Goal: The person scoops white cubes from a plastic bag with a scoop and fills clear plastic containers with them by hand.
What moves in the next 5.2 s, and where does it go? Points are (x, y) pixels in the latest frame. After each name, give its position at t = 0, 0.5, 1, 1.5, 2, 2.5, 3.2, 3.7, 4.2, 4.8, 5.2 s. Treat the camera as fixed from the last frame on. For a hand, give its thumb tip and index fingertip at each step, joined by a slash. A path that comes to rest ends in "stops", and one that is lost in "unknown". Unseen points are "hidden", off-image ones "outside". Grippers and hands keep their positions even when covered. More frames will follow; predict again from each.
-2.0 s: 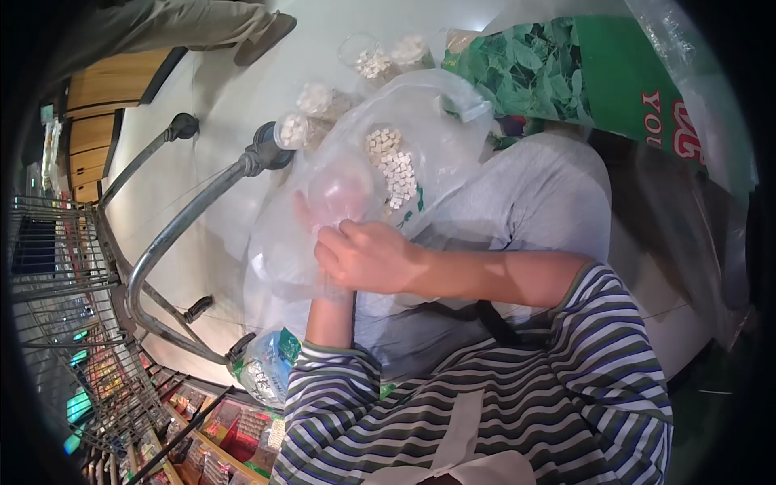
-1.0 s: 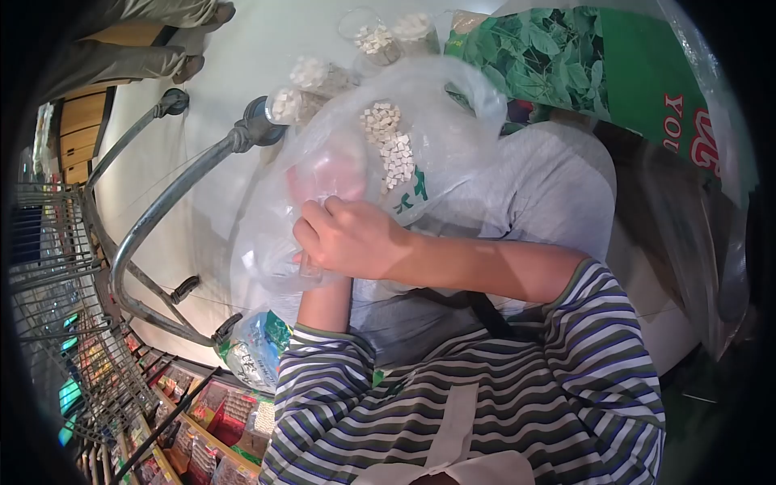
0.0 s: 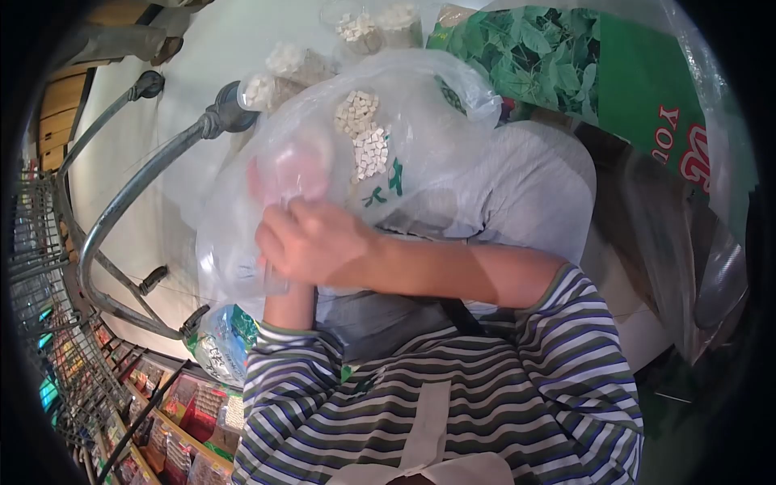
translucent plastic bag with green print: (358, 158) (336, 158) (336, 144) (340, 152) (337, 172) (304, 197) (292, 204) (298, 224) (289, 227) (313, 221) (332, 215)
clear plastic scoop: (297, 176) (281, 190) (303, 128) (335, 121) (334, 158) (324, 172) (354, 170) (321, 158) (310, 158) (245, 196) (238, 212)
left hand: (260, 176)/(281, 147) (233, 172)/(286, 123) (250, 148)/(264, 136) (232, 151)/(241, 146) (221, 147)/(231, 145) (198, 181)/(216, 146) (190, 184)/(187, 173) (232, 245)/(209, 239) (197, 210)/(199, 210) (318, 189)/(298, 155) (330, 188)/(322, 160)
right hand: (281, 251)/(286, 233) (280, 193)/(287, 164) (365, 71)/(355, 83) (428, 77)/(407, 85) (447, 122)/(425, 125) (468, 126)/(423, 142) (518, 125)/(439, 137) (486, 123)/(404, 129) (484, 121)/(399, 131) (370, 152)/(321, 168) (352, 175)/(322, 179)

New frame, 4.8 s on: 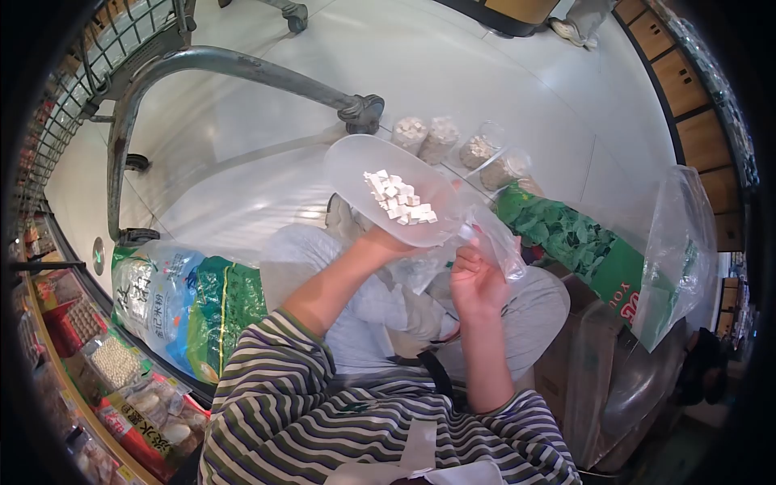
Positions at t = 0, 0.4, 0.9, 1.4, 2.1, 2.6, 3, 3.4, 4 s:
translucent plastic bag with green print: (430, 249) (440, 254) (437, 232) (437, 245) (435, 242) (441, 241) (446, 232) (452, 214) (464, 224)
clear plastic scoop: (400, 194) (381, 197) (335, 202) (533, 151) (534, 148) (550, 137) (578, 154) (565, 230) (505, 228)
left hand: (444, 232)/(450, 204) (456, 238)/(464, 219) (445, 260)/(448, 250) (440, 257)/(432, 254) (440, 256)/(431, 252) (440, 257)/(432, 249) (443, 281)/(427, 259) (423, 233)/(424, 224) (399, 241)/(397, 227)
right hand: (516, 239)/(482, 226) (496, 242)/(475, 232) (468, 235)/(435, 231) (602, 197)/(584, 184) (608, 164)/(584, 163) (617, 124)/(594, 136) (669, 177)/(637, 172) (688, 278)/(647, 265) (494, 248)/(500, 246)

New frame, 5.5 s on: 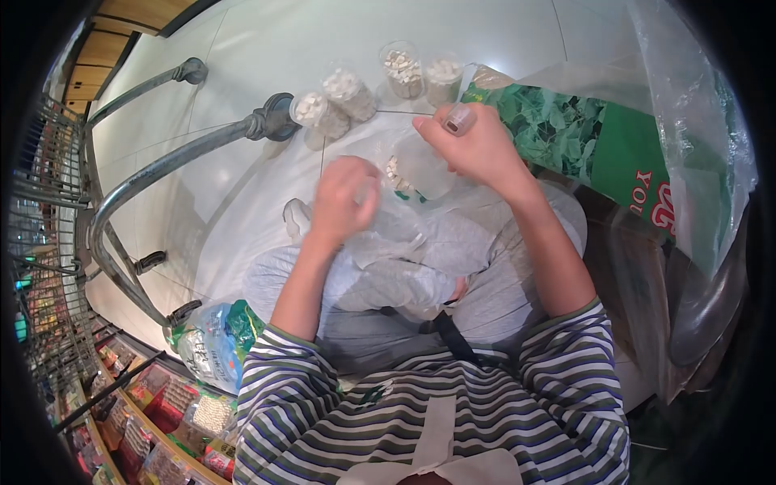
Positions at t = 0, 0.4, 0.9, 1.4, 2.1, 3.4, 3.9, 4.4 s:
clear plastic scoop: (427, 164) (436, 168) (436, 169) (431, 172) (426, 177) (393, 153) (395, 137) (387, 104)
left hand: (379, 185)/(373, 176) (395, 240)/(389, 232) (397, 228)/(401, 217) (391, 193)/(389, 186) (392, 195)/(396, 187) (372, 162)/(366, 150) (313, 152)/(321, 152) (379, 187)/(383, 180)
right hand: (421, 127)/(448, 150) (428, 123)/(458, 153) (423, 123)/(454, 152) (418, 134)/(451, 154) (417, 137)/(439, 153) (470, 80)/(452, 110) (489, 72)/(466, 95) (506, 68)/(469, 81)

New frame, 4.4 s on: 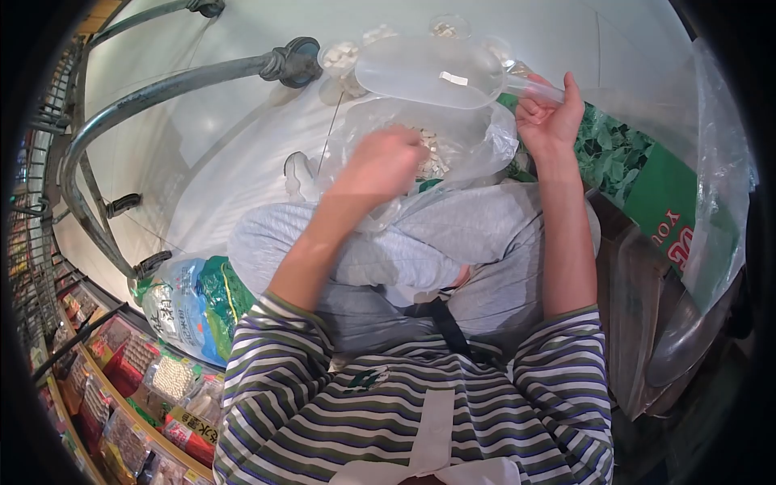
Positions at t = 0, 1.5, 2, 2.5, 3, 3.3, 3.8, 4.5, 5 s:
clear plastic scoop: (436, 73) (434, 82) (433, 83) (432, 83) (436, 90) (427, 99) (432, 85) stops
small white cubes: hidden hidden hidden hidden (392, 97) (427, 111) (441, 95) stops
left hand: (412, 156)/(417, 150) (402, 170)/(407, 160) (408, 174)/(408, 164) (410, 176)/(405, 165) (391, 120)/(386, 101) (399, 112)/(399, 88) (417, 158)/(418, 155) (426, 165)/(421, 158) (421, 167)/(421, 150)
right hand: (567, 76)/(528, 76) (568, 76)/(527, 77) (567, 75)/(524, 79) (568, 75)/(524, 80) (564, 73)/(522, 79) (559, 71)/(514, 83) (568, 75)/(522, 75) stops

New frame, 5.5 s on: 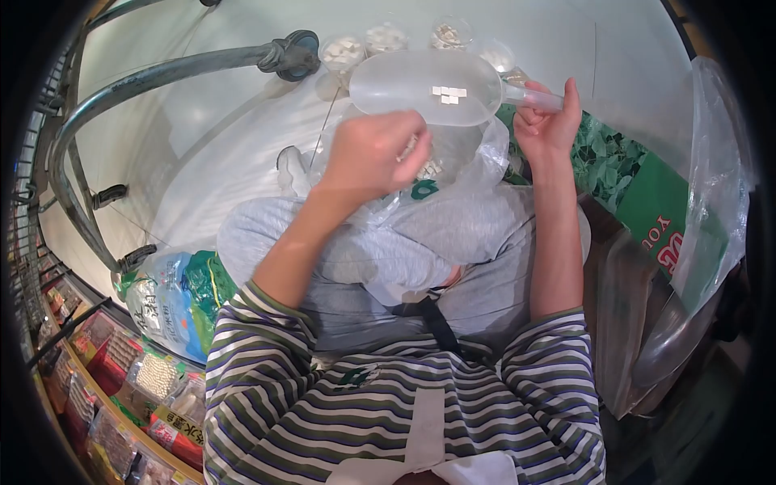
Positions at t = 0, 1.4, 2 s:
left hand: (422, 138)/(416, 138) (405, 177)/(407, 167) (406, 171)/(407, 169)

